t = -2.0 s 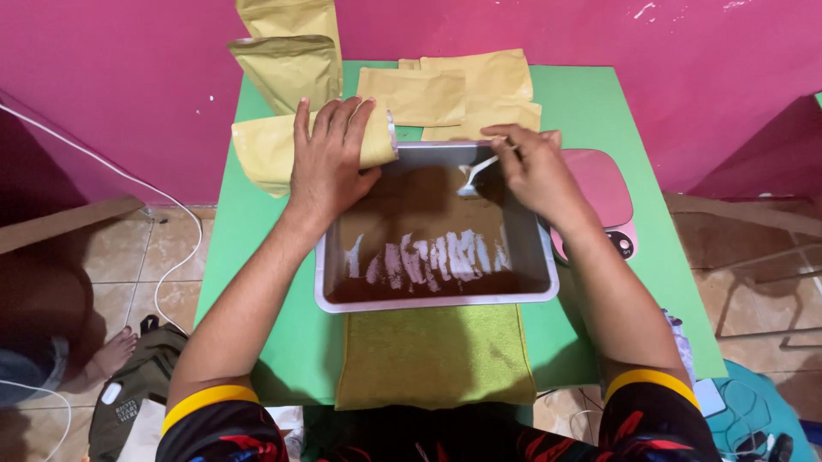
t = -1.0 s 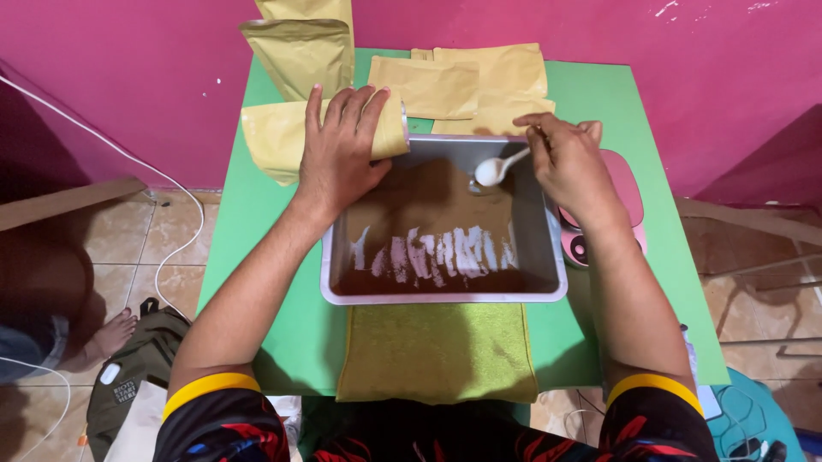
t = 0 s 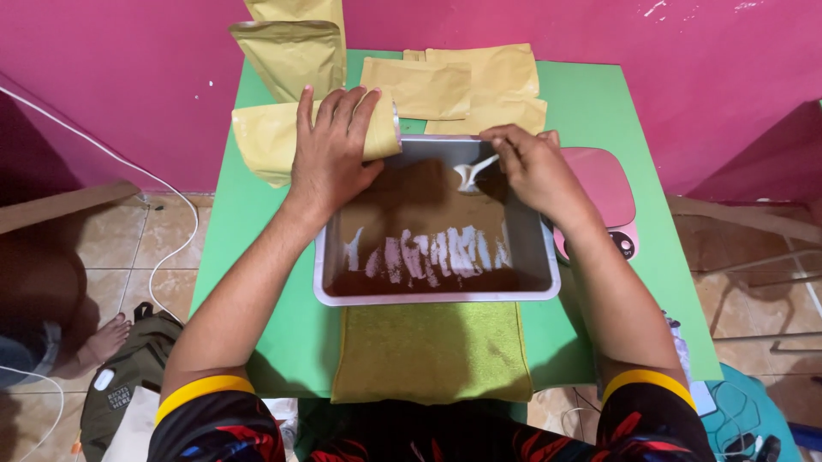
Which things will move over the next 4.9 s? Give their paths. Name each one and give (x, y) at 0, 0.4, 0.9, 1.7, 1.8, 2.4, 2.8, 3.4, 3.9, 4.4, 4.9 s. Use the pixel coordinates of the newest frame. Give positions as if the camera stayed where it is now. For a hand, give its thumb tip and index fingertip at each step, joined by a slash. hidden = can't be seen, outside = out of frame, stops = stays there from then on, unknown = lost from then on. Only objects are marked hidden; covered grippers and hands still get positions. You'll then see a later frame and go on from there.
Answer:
white plastic spoon: (478, 168) (473, 165) (482, 160) (485, 167) (478, 173) (478, 159) (475, 159) (468, 159) (465, 155) (453, 161) (454, 169)
right hand: (495, 143)/(481, 142) (499, 140)/(482, 137) (514, 138)/(497, 130) (509, 145)/(496, 133) (496, 155)/(481, 147) (505, 145)/(492, 133) (505, 141)/(491, 131) (500, 141)/(485, 131) (499, 139)/(487, 127) (480, 152)/(464, 139) (482, 162)/(465, 154)

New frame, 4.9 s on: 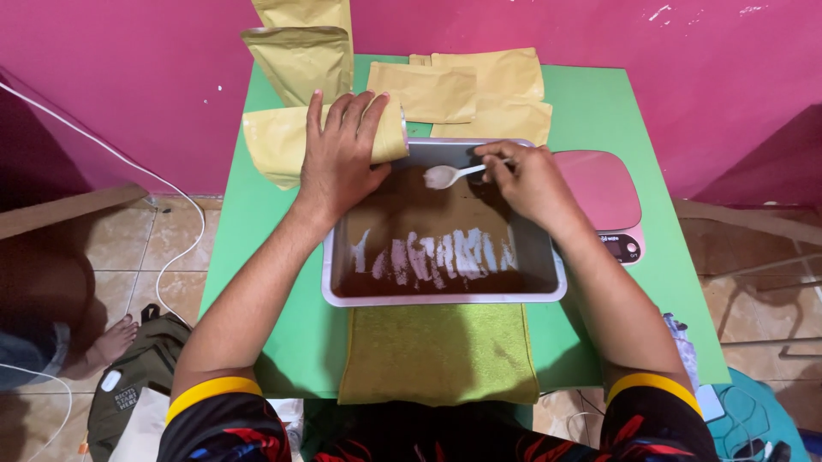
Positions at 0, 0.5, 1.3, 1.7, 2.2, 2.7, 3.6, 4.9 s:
right hand: (488, 164)/(472, 156) (501, 149)/(486, 139) (487, 159)/(472, 146) (492, 156)/(481, 150) (496, 151)/(484, 144) (483, 164)/(475, 131) (487, 150)/(477, 136) (505, 142)/(486, 129)

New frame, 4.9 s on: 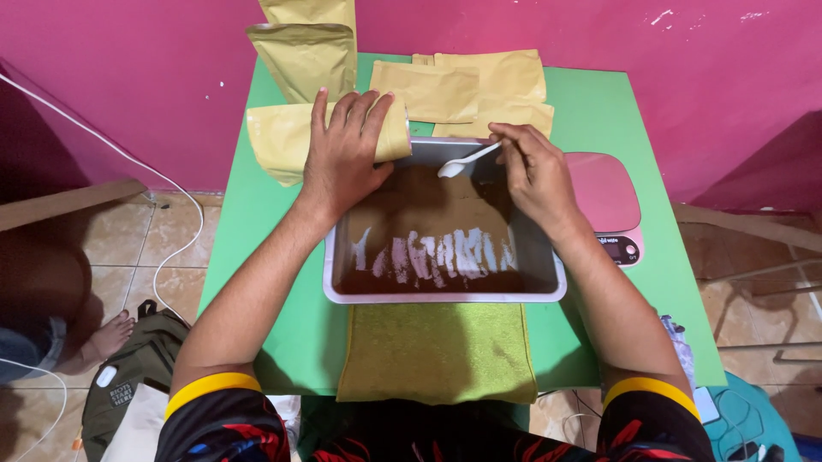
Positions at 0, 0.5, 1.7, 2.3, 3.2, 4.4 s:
white plastic spoon: (469, 159) (468, 159) (481, 157) (471, 166) (485, 163) (490, 165)
right hand: (508, 142)/(490, 128) (499, 145)/(491, 120) (498, 145)/(519, 103) (495, 153)/(491, 125) (524, 144)/(516, 130) (541, 130)/(540, 119)

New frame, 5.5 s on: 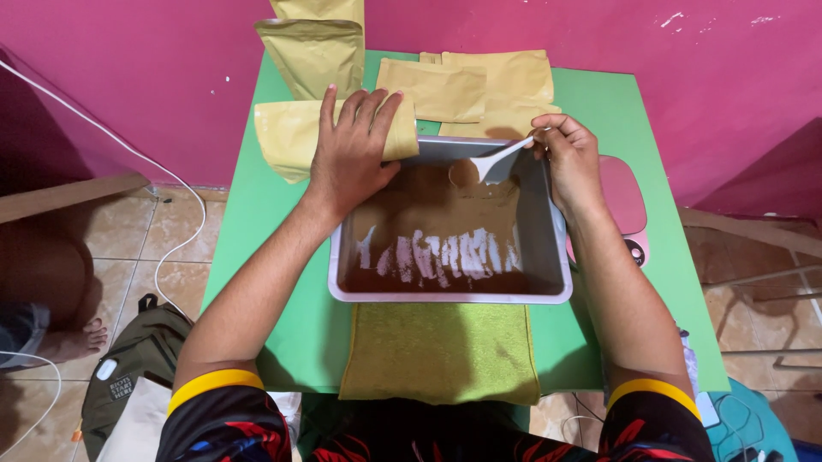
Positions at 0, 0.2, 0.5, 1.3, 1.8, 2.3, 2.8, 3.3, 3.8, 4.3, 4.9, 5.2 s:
white plastic spoon: (491, 160) (491, 159) (489, 158) (496, 156) (511, 160) (499, 169) (493, 159) (494, 171) (494, 160) (487, 170) (513, 168) (515, 183)
right hand: (538, 133)/(533, 121) (538, 133)/(535, 121) (537, 133)/(534, 120) (547, 129)/(543, 115) (559, 128)/(552, 118) (525, 157)/(515, 152) (537, 138)/(529, 132) (524, 153)/(515, 153) (546, 141)/(531, 133) (515, 154)/(506, 149) (544, 149)/(534, 148) (543, 167)/(530, 166)

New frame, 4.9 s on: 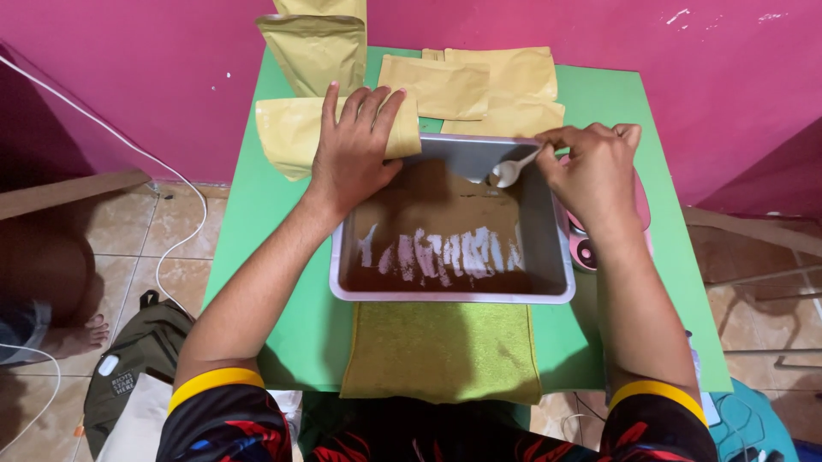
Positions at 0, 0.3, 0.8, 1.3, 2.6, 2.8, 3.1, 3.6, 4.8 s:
white plastic spoon: (516, 167) (518, 182) (483, 162) (509, 188) (479, 168) (480, 167) (480, 170) (483, 168) (485, 164)
right hand: (548, 148)/(537, 146) (547, 166)/(533, 164) (513, 154)/(506, 150) (533, 168)/(522, 168) (509, 145)/(509, 141) (510, 144)/(509, 139) (513, 143)/(510, 139) (517, 141)/(512, 132) (513, 141)/(511, 138)

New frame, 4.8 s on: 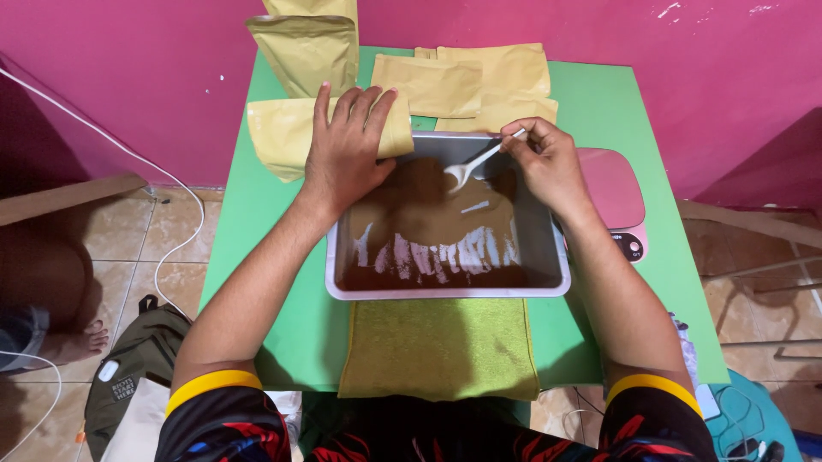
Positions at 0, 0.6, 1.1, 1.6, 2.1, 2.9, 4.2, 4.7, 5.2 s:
white plastic spoon: (478, 162) (475, 169) (476, 156) (485, 165) (480, 156) (486, 164) (477, 176) (476, 164) (458, 197)
right hand: (505, 138)/(503, 135) (498, 148)/(496, 144) (513, 135)/(508, 130) (518, 138)/(510, 132) (511, 133)/(509, 131) (512, 148)/(504, 143) (499, 180)/(495, 174) (527, 167)/(516, 157) (509, 205)/(499, 205)

